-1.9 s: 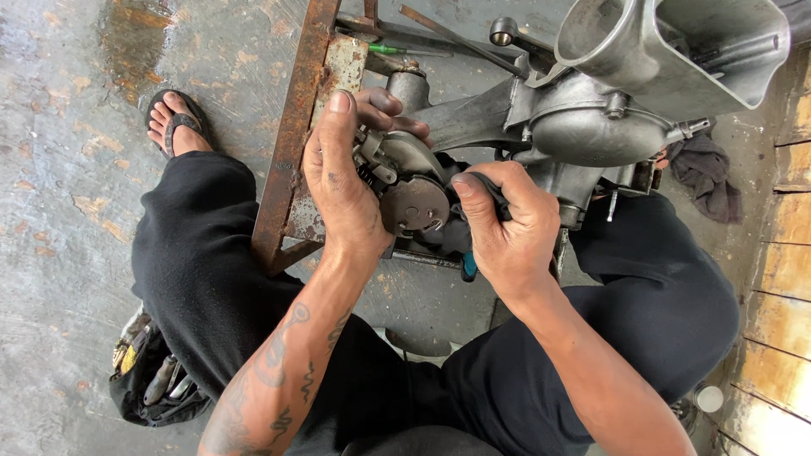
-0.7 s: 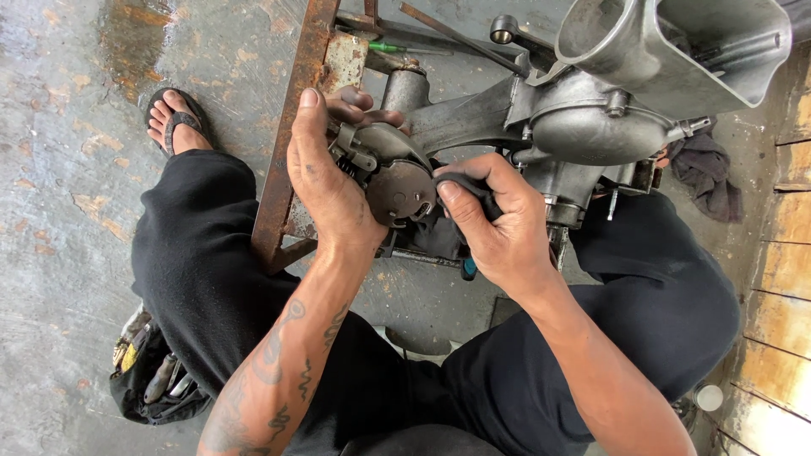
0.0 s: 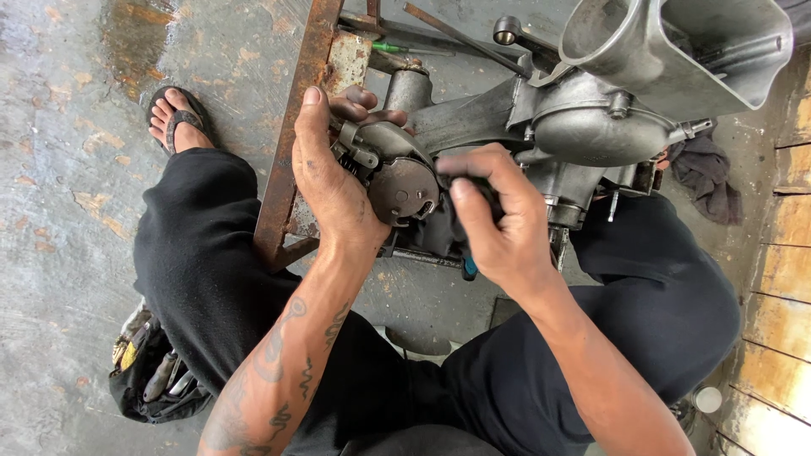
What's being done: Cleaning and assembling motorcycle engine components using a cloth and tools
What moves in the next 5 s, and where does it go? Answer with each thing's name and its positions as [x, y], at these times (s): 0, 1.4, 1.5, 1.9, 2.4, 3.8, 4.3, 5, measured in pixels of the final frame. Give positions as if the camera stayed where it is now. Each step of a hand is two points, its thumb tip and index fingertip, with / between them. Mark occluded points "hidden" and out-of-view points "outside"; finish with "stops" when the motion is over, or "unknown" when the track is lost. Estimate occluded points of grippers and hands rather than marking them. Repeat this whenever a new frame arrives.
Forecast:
metal gear selector with round pulley: [388, 170] [378, 165] [383, 167] [398, 174] [418, 186] [397, 172] [391, 170] [389, 169]
left hand: [313, 98]/[355, 123] [298, 116]/[332, 130] [305, 117]/[338, 134] [330, 113]/[371, 136] [393, 130]/[418, 159] [336, 102]/[378, 135] [328, 95]/[366, 132] [327, 94]/[361, 127]

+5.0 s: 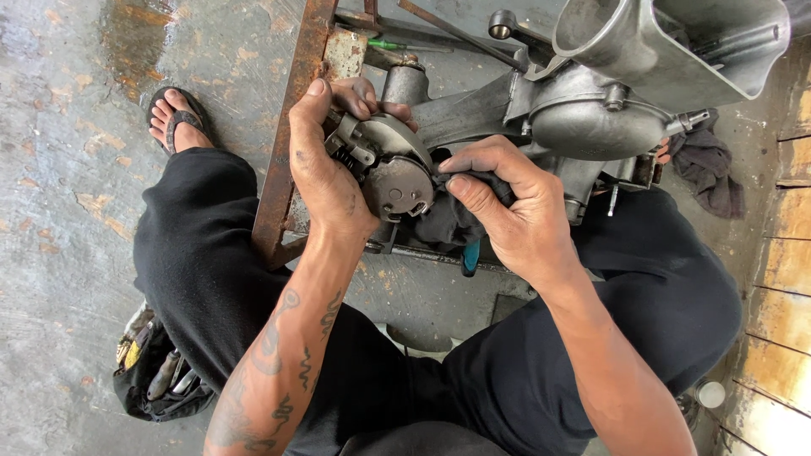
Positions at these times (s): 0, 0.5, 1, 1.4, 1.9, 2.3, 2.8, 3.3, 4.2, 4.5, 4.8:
metal gear selector with round pulley: [384, 163] [387, 165] [395, 167] [401, 169] [406, 171] [414, 180] [412, 177] [374, 161] [397, 147] [464, 139] [468, 150]
black cloth rag: [450, 215] [448, 215] [452, 218] [449, 221] [449, 222] [451, 222] [451, 221] [434, 217] [440, 215] [477, 198] [475, 208]
left hand: [320, 89]/[355, 121] [324, 92]/[360, 123] [330, 96]/[374, 129] [348, 107]/[391, 141] [354, 114]/[399, 139] [388, 116]/[411, 140] [380, 108]/[403, 148] [290, 114]/[327, 124] [299, 89]/[376, 89] [435, 152]/[431, 117] [475, 160]/[480, 97]
right hand: [450, 180]/[444, 172] [450, 176]/[442, 166] [448, 176]/[448, 168] [447, 178]/[447, 173] [455, 174]/[455, 166] [448, 178]/[447, 172] [445, 176]/[444, 171] [434, 178]/[433, 175] [458, 161]/[448, 159] [537, 129]/[530, 127] [534, 145]/[530, 137]

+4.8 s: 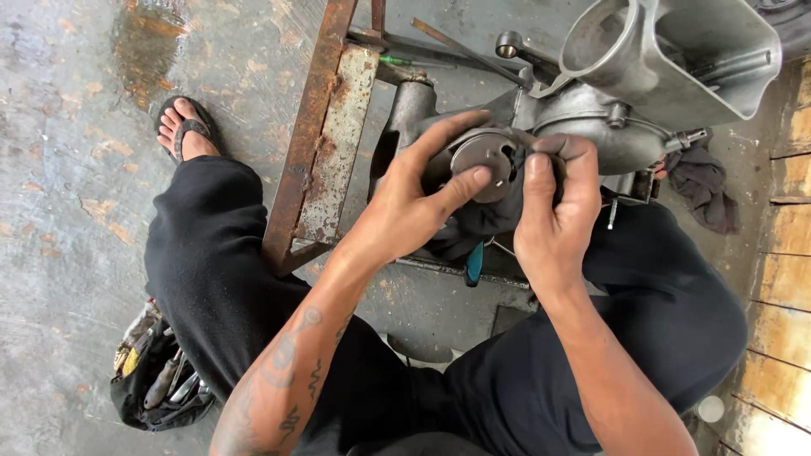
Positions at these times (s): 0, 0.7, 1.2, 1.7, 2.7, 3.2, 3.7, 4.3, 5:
metal gear selector with round pulley: [479, 162] [494, 161] [460, 150] [469, 159] [472, 159] [477, 159] [477, 155] [470, 154] [466, 158]
black cloth rag: [484, 218] [508, 225] [507, 201] [511, 207] [510, 204] [511, 204] [501, 207] [498, 208] [491, 211]
left hand: [486, 172]/[491, 112] [487, 190]/[519, 168] [445, 134]/[447, 117] [463, 149]/[454, 121] [469, 151]/[455, 123] [478, 158]/[461, 125] [483, 164]/[466, 129] [474, 154]/[455, 118] [482, 168]/[468, 128]
right hand: [542, 158]/[537, 150] [565, 185]/[562, 172] [518, 171]/[523, 159] [527, 170]/[520, 159] [527, 164]/[525, 156] [529, 161]/[537, 151] [523, 162]/[524, 153] [515, 165]/[514, 156] [514, 161]/[512, 156]

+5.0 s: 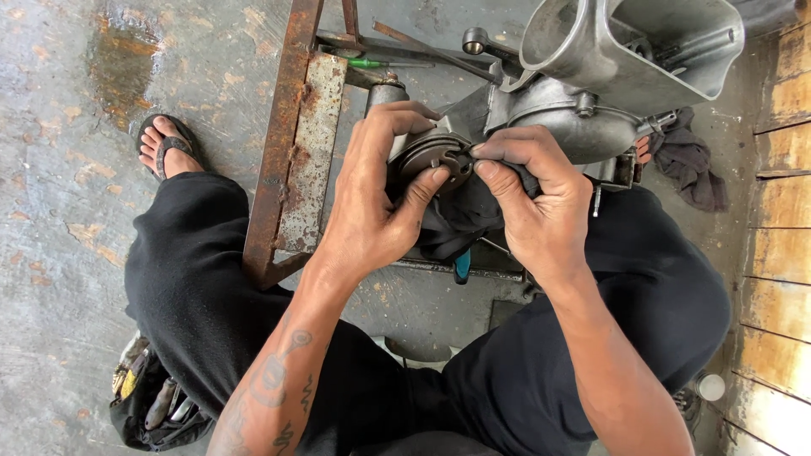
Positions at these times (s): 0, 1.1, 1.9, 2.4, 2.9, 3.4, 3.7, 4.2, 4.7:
metal gear selector with round pulley: [428, 160] [433, 161] [441, 159] [435, 160] [423, 160] [416, 162] [411, 166] [416, 145] [414, 142]
black cloth rag: [461, 210] [473, 212] [478, 213] [473, 208] [457, 214] [449, 216] [443, 218] [462, 198] [442, 209]
left hand: [444, 168]/[428, 130] [431, 150]/[410, 129] [439, 155]/[416, 134] [442, 163]/[421, 133] [443, 176]/[435, 134] [443, 180]/[432, 133] [441, 180]/[431, 139] [439, 160]/[416, 131] [435, 151]/[410, 125]
right hand: [479, 158]/[477, 153] [481, 162]/[486, 157] [485, 164]/[490, 154] [484, 162]/[486, 158] [475, 166]/[481, 162] [467, 165]/[470, 160] [460, 165]/[464, 160] [506, 143]/[520, 134] [462, 155]/[456, 146]

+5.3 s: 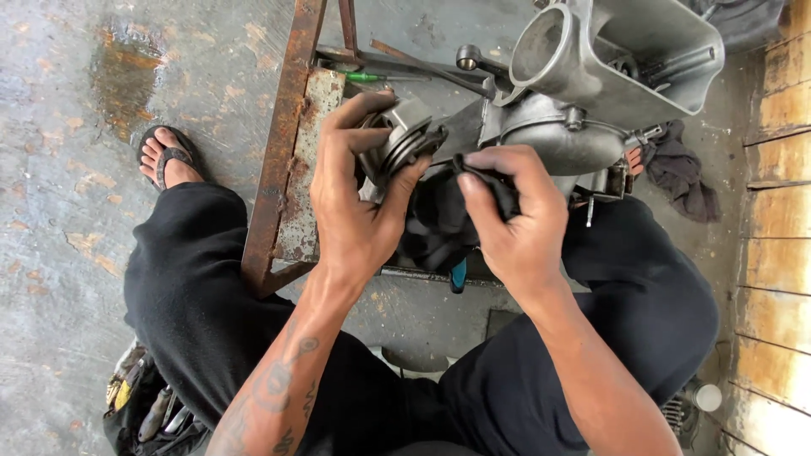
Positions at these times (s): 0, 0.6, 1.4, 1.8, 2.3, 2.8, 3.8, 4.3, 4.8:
metal gear selector with round pulley: [403, 142] [423, 151] [435, 160] [432, 155] [429, 153] [433, 158] [434, 161] stops
black cloth rag: [444, 213] [465, 203] [462, 219] [461, 213] [462, 211] [454, 224] [462, 220] [471, 218] [474, 217]
left hand: [419, 157]/[386, 140] [441, 173]/[412, 162] [448, 183]/[427, 178] [451, 175]/[422, 169] [447, 168]/[421, 162] [434, 176]/[424, 169] [448, 179]/[427, 172] [452, 173]/[436, 178] [448, 179]/[432, 173]
right hand: [470, 173]/[472, 164] [513, 174]/[527, 168] [469, 176]/[482, 145] [488, 160]/[486, 173] [486, 171]/[495, 161] [487, 177]/[468, 155] [483, 167]/[489, 161] [482, 168]/[488, 162] [486, 176]/[495, 167]

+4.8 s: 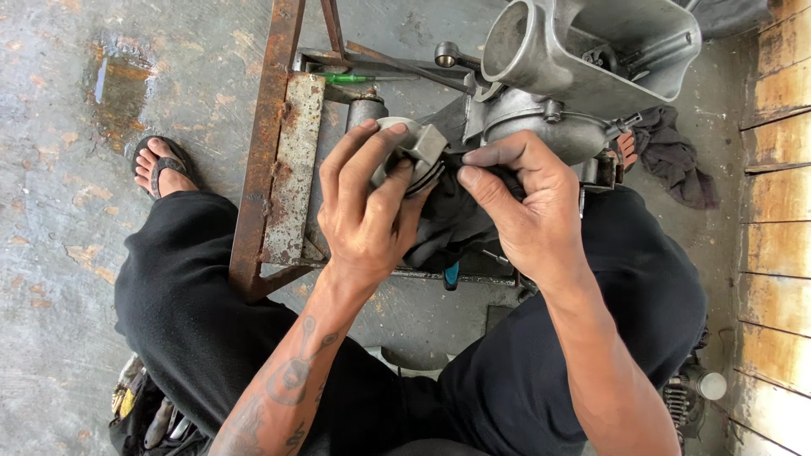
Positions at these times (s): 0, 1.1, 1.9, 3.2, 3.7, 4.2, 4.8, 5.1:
metal gear selector with round pulley: [413, 155] [432, 168] [418, 150] [382, 180] [379, 196] [399, 193] [376, 168] [397, 170]
black cloth rag: [454, 213] [471, 226] [450, 218] [445, 202] [433, 197] [421, 229] [409, 231] [419, 252]
left hand: [422, 175]/[406, 170] [431, 193]/[435, 195] [429, 166]/[407, 158] [374, 152]/[356, 142] [426, 229]/[386, 167] [410, 201]/[389, 164] [319, 147]/[360, 113] [342, 136]/[391, 128]
right hand: [463, 171]/[472, 162] [463, 171]/[463, 177] [468, 159]/[466, 151] [477, 167]/[486, 158] [441, 197]/[448, 191] [415, 202]/[418, 192] [381, 239]/[411, 168] [401, 206]/[429, 159]

